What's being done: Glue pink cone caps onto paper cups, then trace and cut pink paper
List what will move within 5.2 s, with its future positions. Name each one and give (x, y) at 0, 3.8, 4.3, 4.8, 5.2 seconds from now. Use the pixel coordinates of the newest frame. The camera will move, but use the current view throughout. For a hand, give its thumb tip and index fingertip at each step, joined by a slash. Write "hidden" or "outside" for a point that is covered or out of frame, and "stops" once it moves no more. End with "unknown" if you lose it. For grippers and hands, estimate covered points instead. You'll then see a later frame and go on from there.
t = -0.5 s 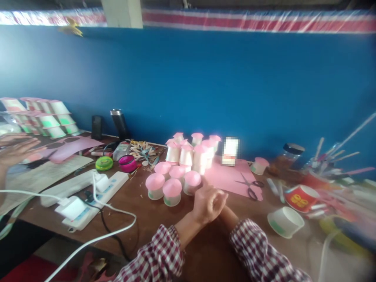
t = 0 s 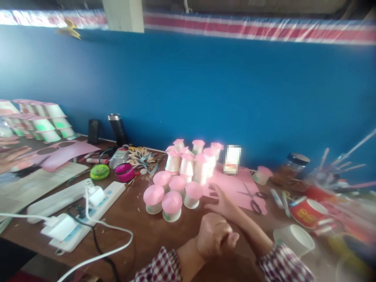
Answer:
left hand: (235, 234)/(228, 240) (240, 246)/(233, 246) (239, 239)/(231, 241) (240, 244)/(235, 240) (241, 246)/(233, 244)

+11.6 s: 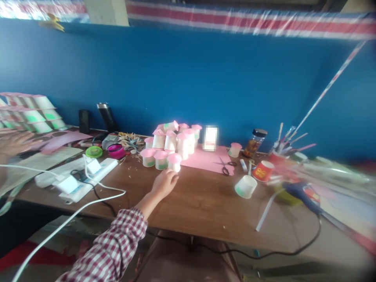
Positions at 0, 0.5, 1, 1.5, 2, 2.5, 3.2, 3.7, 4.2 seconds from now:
white and green paper cup without cap: (246, 186) (246, 186) (246, 186) (246, 186) (246, 186) (242, 181) (217, 179) (233, 179) (236, 184)
left hand: (177, 177)/(178, 177) (178, 178)/(177, 180) (179, 178)/(178, 178) (208, 184)/(210, 183) (219, 181)/(221, 178) (224, 190)/(224, 177) (223, 185)/(218, 171) (215, 184)/(215, 166) (216, 183)/(216, 171)

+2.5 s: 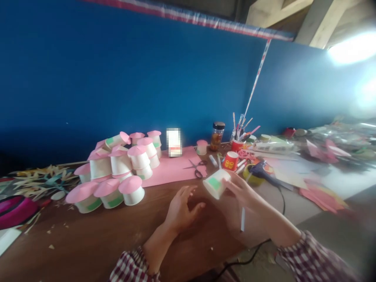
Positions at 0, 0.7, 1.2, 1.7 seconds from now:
white and green paper cup without cap: (216, 184) (191, 191) (207, 185) (211, 188)
left hand: (202, 204)/(198, 187) (199, 199)/(190, 182) (190, 198)/(185, 177) (191, 196)/(188, 181)
right hand: (222, 178)/(219, 172) (207, 182)/(204, 182) (210, 187)/(215, 168) (213, 197)/(219, 170)

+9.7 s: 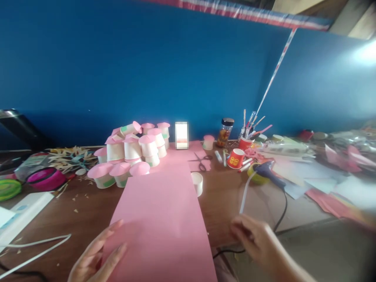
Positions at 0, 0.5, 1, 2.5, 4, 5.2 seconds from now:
white and green paper cup without cap: (197, 184) (195, 183) (225, 173) (223, 173) (223, 172) (226, 176)
uncut pink paper sheet: (160, 223) (169, 222) (179, 222) (187, 227) (192, 222) (192, 222)
right hand: (231, 227)/(233, 235) (194, 189)/(191, 173) (225, 174)/(225, 161) (191, 237)/(185, 210) (226, 174)/(228, 161) (220, 196)/(214, 178)

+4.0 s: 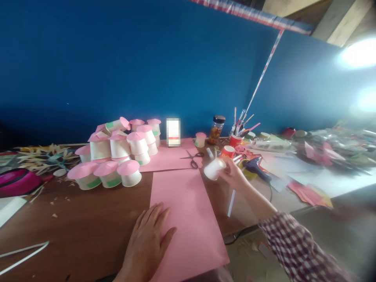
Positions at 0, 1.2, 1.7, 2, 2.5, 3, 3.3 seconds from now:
left hand: (172, 228)/(169, 209) (171, 228)/(168, 209) (172, 228)/(168, 208) (172, 229)/(168, 209) (173, 231)/(168, 207) (171, 229)/(165, 205) (165, 229)/(160, 204)
right hand: (217, 170)/(219, 158) (211, 193)/(206, 175) unknown

